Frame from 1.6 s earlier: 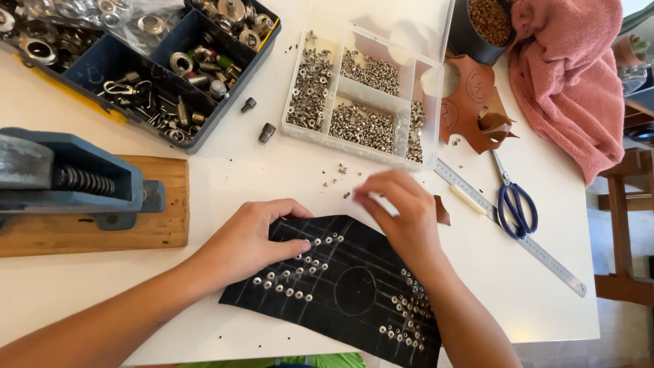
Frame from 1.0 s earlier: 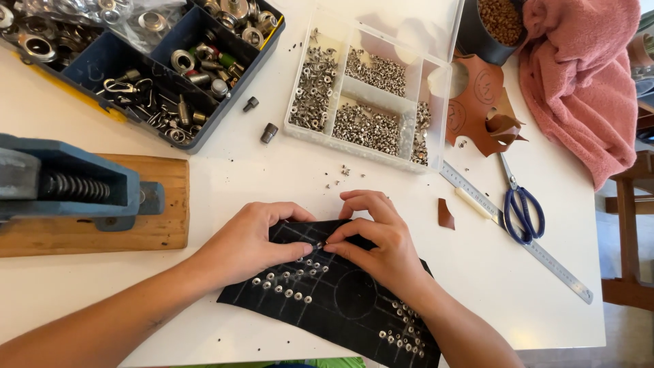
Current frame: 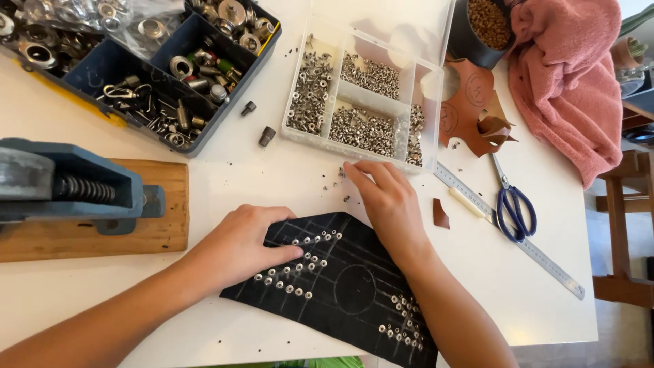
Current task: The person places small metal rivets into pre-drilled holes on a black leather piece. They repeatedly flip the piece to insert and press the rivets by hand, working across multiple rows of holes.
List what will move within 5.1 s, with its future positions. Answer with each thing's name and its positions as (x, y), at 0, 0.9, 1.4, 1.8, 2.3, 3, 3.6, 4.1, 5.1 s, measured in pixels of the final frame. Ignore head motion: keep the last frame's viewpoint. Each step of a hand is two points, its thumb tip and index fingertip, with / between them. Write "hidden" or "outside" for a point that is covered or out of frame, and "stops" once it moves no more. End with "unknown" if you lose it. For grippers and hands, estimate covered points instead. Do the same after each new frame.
small metal rivet: hidden hidden hidden hidden hidden (335, 187) (314, 228) stops
left hand: (296, 254)/(299, 233) (302, 246)/(312, 224) (305, 253)/(316, 236) (295, 245)/(297, 219) (289, 238)/(290, 218) (292, 236)/(292, 218) (301, 232)/(301, 226) (302, 232)/(301, 230) (302, 232)/(305, 233)
right hand: (359, 175)/(349, 172) (320, 232)/(329, 232) (324, 237)/(346, 230) (367, 177)/(359, 174) (346, 177)/(344, 178) (340, 185)/(340, 189) (320, 222)/(323, 232) (317, 224)/(321, 234) (316, 221)/(319, 229)

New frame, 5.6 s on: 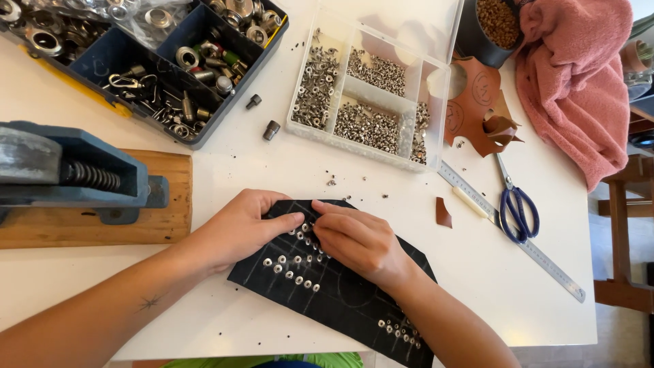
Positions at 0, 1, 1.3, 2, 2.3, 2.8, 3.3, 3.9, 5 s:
black leather piece with rivets: (342, 278) (345, 278) (345, 278) (349, 283) (350, 294) (349, 290) (349, 288) (348, 293) (342, 293)
left hand: (304, 225)/(309, 229) (302, 219)/(309, 217) (302, 221)/(311, 218) (290, 243)/(289, 237) (291, 245)/(295, 230) (296, 231)/(304, 224) (297, 230)/(303, 226) (295, 238)/(301, 236) (294, 243)/(303, 227)
right hand: (317, 227)/(319, 236) (319, 228)/(323, 223) (315, 227)/(321, 220) (355, 183)/(354, 173) (334, 172)/(336, 176) (314, 237)/(319, 234) (309, 236)/(315, 235) (310, 242)/(336, 226) (312, 246)/(320, 246)

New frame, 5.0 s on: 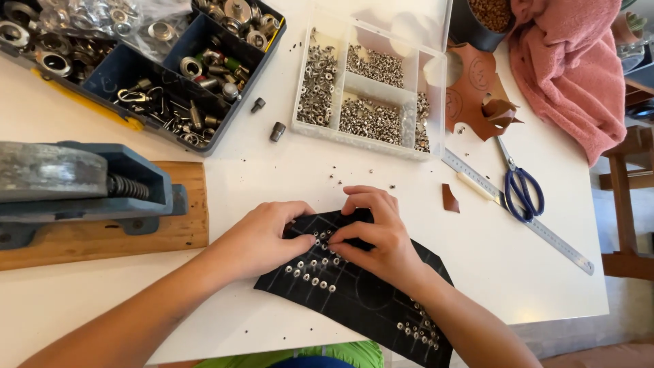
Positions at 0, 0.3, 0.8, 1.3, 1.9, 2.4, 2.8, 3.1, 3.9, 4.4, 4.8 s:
small metal rivet: hidden hidden hidden (344, 183) (342, 231) (323, 248) stops
left hand: (312, 239)/(318, 224) (312, 240)/(320, 228) (314, 250)/(322, 242) (304, 250)/(311, 231) (307, 243)/(315, 225) (321, 246)/(320, 231) (321, 246)/(318, 233) (321, 247)/(320, 234) (323, 248)/(321, 234) (320, 249)/(320, 234) (316, 246)/(316, 233)
right hand: (329, 241)/(337, 240) (327, 239)/(339, 235) (326, 248)/(350, 235) (349, 182)/(352, 183) (344, 229)/(348, 230) (324, 245)/(328, 245) (325, 245)/(331, 248) (327, 244)/(332, 246) stops

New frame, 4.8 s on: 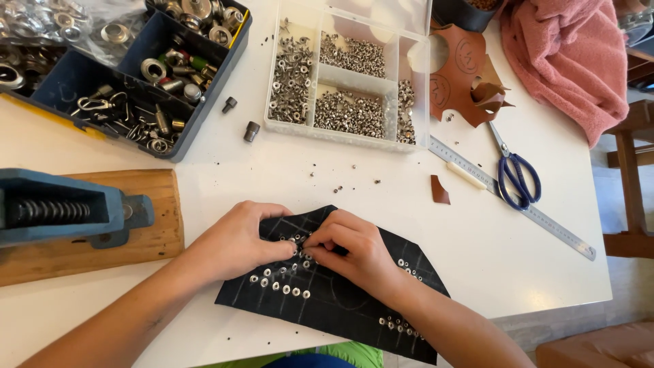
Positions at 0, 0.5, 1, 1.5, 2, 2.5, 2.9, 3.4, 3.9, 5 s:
left hand: (295, 249)/(296, 235) (298, 248)/(296, 232) (287, 257)/(294, 242) (283, 256)/(290, 236) (279, 254)/(288, 230) (285, 246)/(292, 230) (285, 246)/(291, 233) (287, 247)/(291, 234) (286, 262)/(292, 233) (283, 258)/(292, 238)
right hand: (306, 245)/(308, 245) (304, 250)/(310, 236) (321, 232)/(322, 201) (331, 185)/(332, 184) (312, 184)/(315, 183) (300, 251)/(307, 249) (298, 252)/(307, 249) (297, 247)/(319, 244) (392, 124)/(389, 119) (369, 52)/(366, 50)

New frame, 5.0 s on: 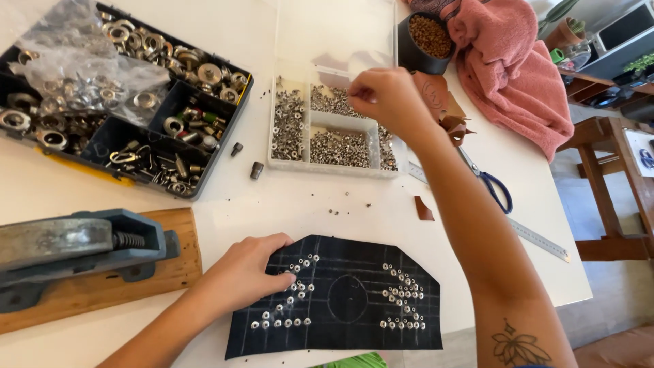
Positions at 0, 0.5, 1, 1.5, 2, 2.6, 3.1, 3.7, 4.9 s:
black leather piece with rivets: (338, 295) (338, 293) (337, 293) (335, 288) (332, 283) (331, 286) (332, 286) (328, 286) (326, 289)
left hand: (291, 277)/(297, 259) (296, 276)/(298, 247) (292, 276)/(295, 249) (291, 274)/(297, 258) (287, 272)/(297, 246) (285, 275)/(296, 249) (293, 278)/(297, 245) (296, 278)/(298, 251) (291, 272)/(289, 244)
right hand: (352, 99)/(350, 98) (347, 225)/(343, 219) (351, 229)/(353, 227) (351, 227)/(347, 227) (362, 222)/(362, 222) (365, 224)/(366, 213) (361, 215)/(361, 215) (308, 277)/(314, 274) (343, 250)/(345, 251)

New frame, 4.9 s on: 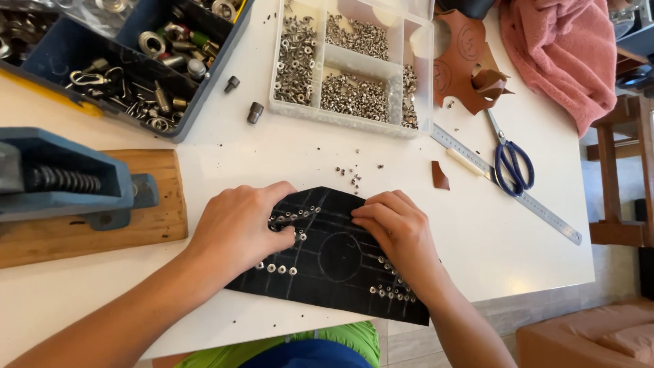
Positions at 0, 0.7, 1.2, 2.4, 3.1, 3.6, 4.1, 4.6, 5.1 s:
black leather piece with rivets: (330, 256) (377, 253) (314, 276) (280, 269) (276, 268) (277, 269) (267, 281) stops
small metal rivet: hidden hidden hidden hidden hidden hidden (357, 181) (376, 200) (347, 245)
left hand: (292, 234)/(291, 203) (323, 208)/(307, 170) (318, 230)/(348, 194) (337, 234)/(335, 228) (334, 235)/(333, 230) (332, 236)/(334, 226) (330, 241)/(324, 227) (328, 236)/(324, 229) (334, 236)/(330, 228)
right hand: (353, 214)/(355, 216) (425, 244)/(428, 245) (423, 299)/(423, 297) (353, 239)/(357, 240) (351, 234)/(358, 230) (345, 234)/(358, 234) (361, 184)/(366, 187) (379, 200)/(380, 197) (350, 242)/(355, 240)

